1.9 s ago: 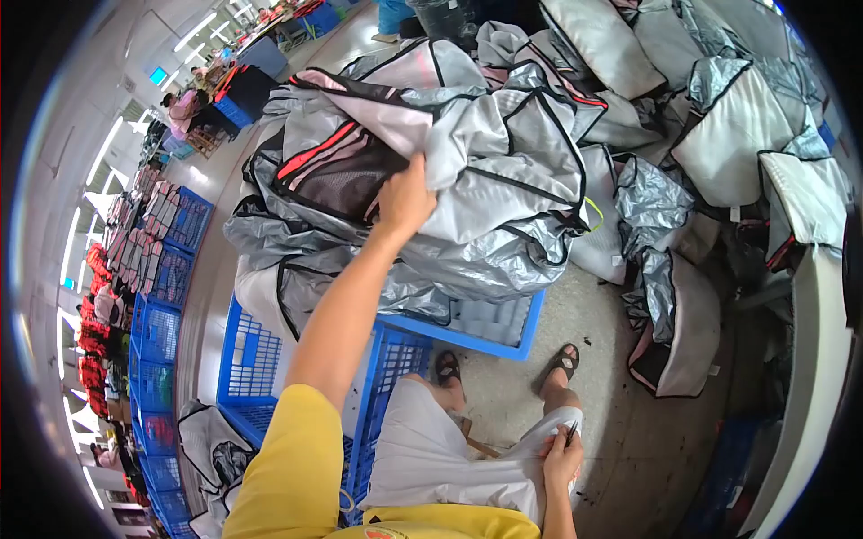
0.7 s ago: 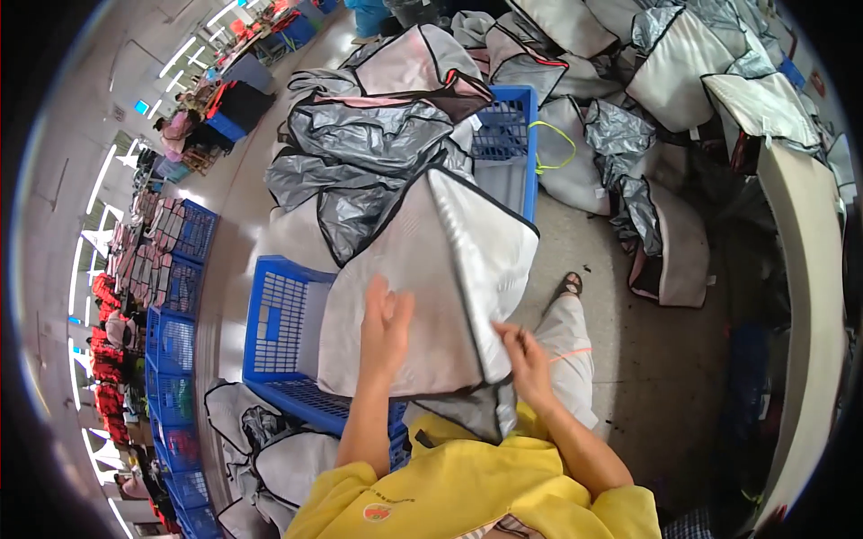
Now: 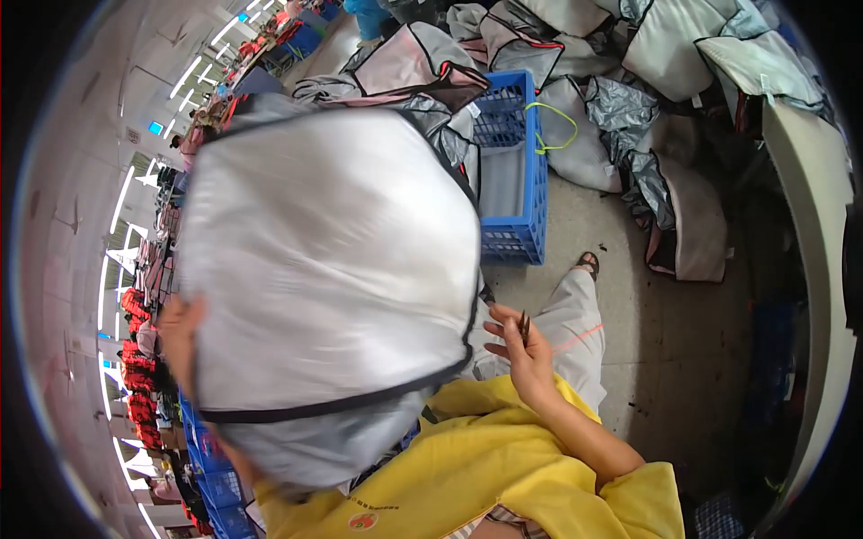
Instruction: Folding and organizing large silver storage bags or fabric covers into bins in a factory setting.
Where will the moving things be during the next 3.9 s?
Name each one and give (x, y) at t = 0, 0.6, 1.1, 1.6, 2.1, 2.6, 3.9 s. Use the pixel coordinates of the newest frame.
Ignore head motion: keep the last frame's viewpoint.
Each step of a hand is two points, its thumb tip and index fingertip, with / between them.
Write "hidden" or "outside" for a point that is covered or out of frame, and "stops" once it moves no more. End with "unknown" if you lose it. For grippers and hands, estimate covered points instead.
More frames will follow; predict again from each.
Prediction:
silver-white fabric cover with black trim and pink panels: (330, 276) (422, 227) (498, 246) (479, 242) (480, 242) (482, 236) (486, 232)
small black thread snips: (525, 327) (576, 303) (591, 311) (601, 317) (602, 309) (589, 317) (567, 155)
left hand: (205, 299)/(210, 300) (408, 373)/(399, 359) (450, 289)/(385, 243) (400, 275)/(375, 250) (396, 279)/(376, 256) (412, 278)/(388, 257) (407, 287)/(376, 260)
right hand: (512, 321)/(498, 310) (581, 282)/(565, 263) (587, 303)/(578, 292) (592, 306)/(583, 299) (590, 304)/(582, 299) (601, 296)/(596, 295) (546, 153)/(538, 164)

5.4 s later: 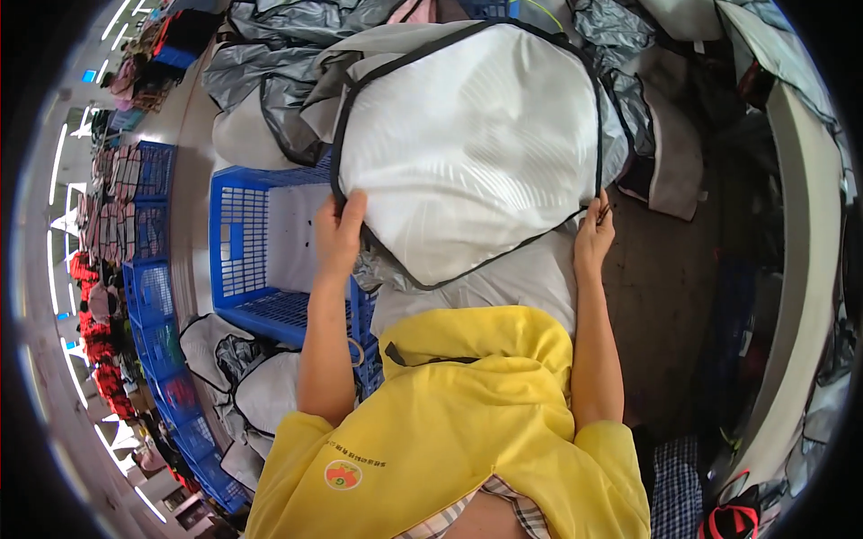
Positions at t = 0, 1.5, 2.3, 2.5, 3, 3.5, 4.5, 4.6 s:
silver-white fabric cover with black trim and pink panels: (469, 151) (433, 131) (423, 175) (415, 176) (416, 188) (428, 182) stops
small black thread snips: (604, 212) (604, 229) (545, 205) (532, 200) (501, 190) (545, 177) hidden hidden
left hand: (357, 196)/(364, 191) outside (519, 260)/(503, 209) (518, 260)/(503, 208) (346, 319)/(371, 329) (336, 303)/(350, 297) (344, 301)/(347, 287) (342, 301)/(346, 287)
right hand: (594, 201)/(598, 191) (589, 231)/(569, 232) unknown

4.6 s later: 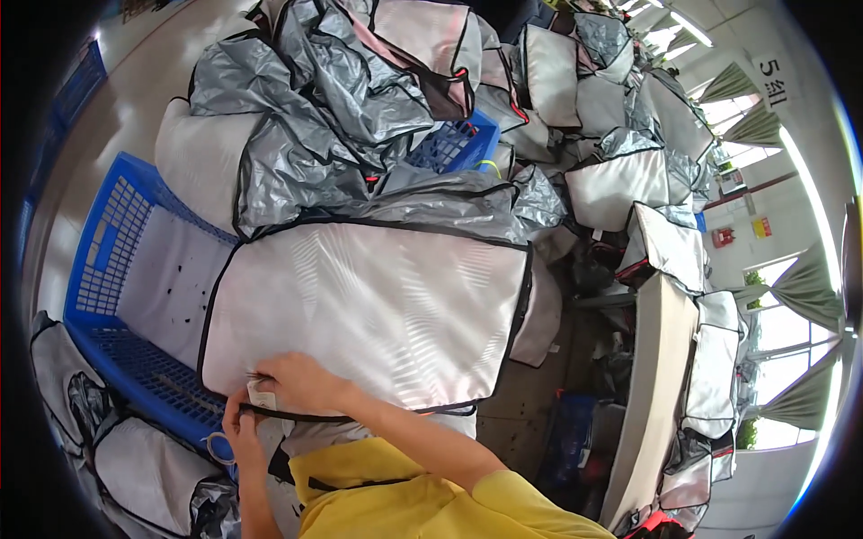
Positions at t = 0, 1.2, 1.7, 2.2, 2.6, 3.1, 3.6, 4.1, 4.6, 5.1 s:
silver-white fabric cover with black trim and pink panels: (371, 310) (341, 318) (346, 318) (351, 318) (355, 319) (352, 318) (355, 313) (372, 304) (381, 312) (385, 365)
small black thread snips: hidden (265, 360) (267, 352) (279, 350) (277, 355) (291, 343) (496, 351) (539, 395) (516, 284) (636, 367)
left hand: (247, 406)/(250, 390) (260, 389)/(265, 383) (268, 388)/(266, 382) (256, 401)/(263, 389) (254, 407)/(263, 395) (258, 412)/(266, 400) (237, 417)/(239, 407) (210, 236)/(204, 245) (230, 292)/(228, 307) (107, 370)/(135, 393)
right hand: (263, 387)/(261, 376) (254, 375)/(262, 373) (254, 373)/(268, 370) (266, 368)/(276, 368) (265, 371)/(278, 367) (275, 351)/(287, 358) (485, 346)/(477, 354) (535, 385)/(520, 392) (506, 279)/(506, 285) (632, 345)/(613, 363)

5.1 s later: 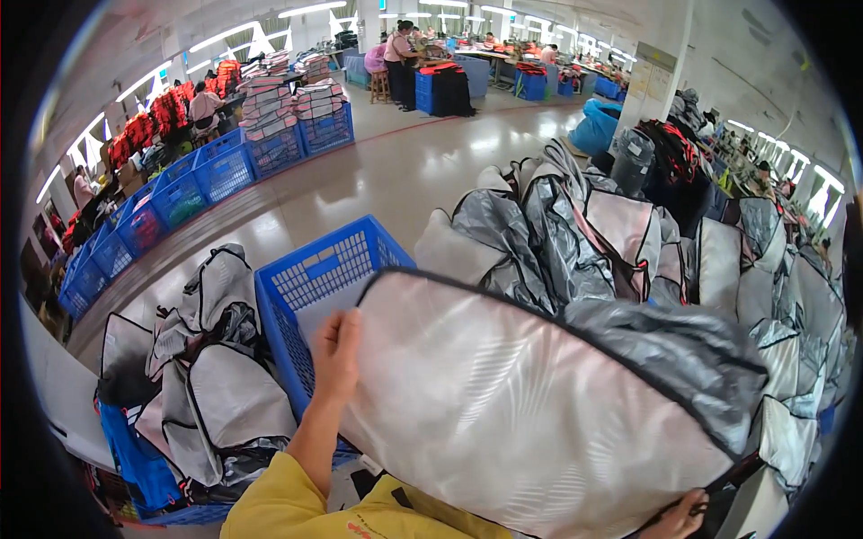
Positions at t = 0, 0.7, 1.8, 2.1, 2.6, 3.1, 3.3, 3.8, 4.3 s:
silver-white fabric cover with black trim and pink panels: (533, 404) (556, 395) (544, 425) (538, 426) (531, 425) (540, 427) (537, 428) (534, 428) (526, 429)
left hand: (361, 313)/(363, 339) (395, 354)/(386, 330) (495, 438)/(497, 433) (518, 435)/(517, 434) (493, 432)/(478, 426) (493, 461)/(486, 467) (486, 456)/(485, 465) (483, 453)/(487, 459) (446, 472)/(437, 483)
right hand: (701, 487)/(681, 502) (589, 476)/(592, 474) (620, 492)/(606, 503) (599, 518)/(584, 532) (588, 525)/(571, 538) (587, 511)/(599, 506) (544, 486)/(561, 477) (546, 484)/(550, 488) (529, 470)/(534, 476)

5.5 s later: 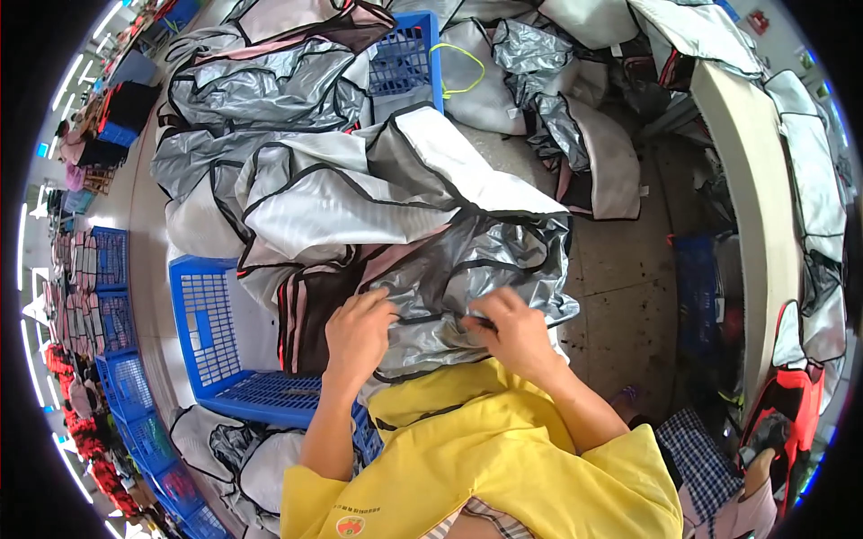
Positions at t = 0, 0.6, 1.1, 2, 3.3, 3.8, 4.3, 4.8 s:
silver-white fabric cover with black trim and pink panels: (411, 249) (399, 248) (408, 242) (419, 243) (375, 253) (379, 259) (402, 244) (387, 241)
left hand: (392, 319)/(391, 313) (349, 306)/(348, 304) (352, 282)/(353, 303) (354, 281)/(355, 299) (446, 348)/(438, 350) (449, 345)/(439, 345) (438, 338)/(433, 339) (341, 294)/(323, 289)
right hand: (471, 324)/(477, 312) (553, 261)/(550, 251) (538, 242)/(553, 259) (482, 303)/(482, 296) (513, 134)/(534, 137) (516, 137)/(538, 138) (521, 145)/(541, 148) (509, 151)/(533, 161)

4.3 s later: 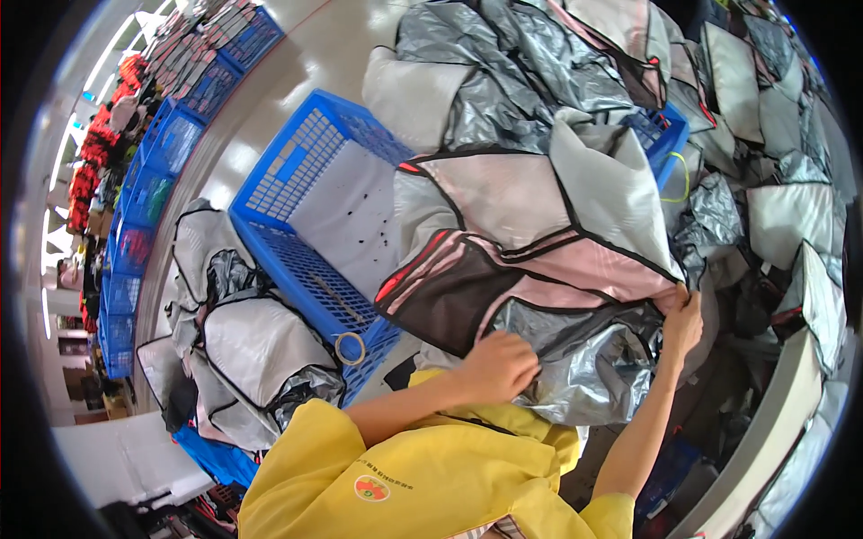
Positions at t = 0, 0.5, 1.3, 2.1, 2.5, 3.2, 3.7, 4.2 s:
silver-white fabric cover with black trim and pink panels: (539, 269) (547, 263) (611, 257) (579, 250) (602, 257) (583, 253) (602, 263) (594, 264)
left hand: (533, 370)/(529, 367) (469, 264)/(458, 246) (417, 292)/(374, 265) (530, 301)/(545, 263) (567, 317)/(580, 321) (522, 270)/(527, 242) (539, 242)/(531, 225) (560, 255)/(548, 267)
right hand: (680, 286)/(686, 297) (674, 284)/(676, 303) (774, 352)/(762, 358) (651, 352)/(652, 358) (654, 363)/(662, 360) (630, 365)/(636, 360) (636, 382)/(653, 376) (609, 361)/(611, 350)

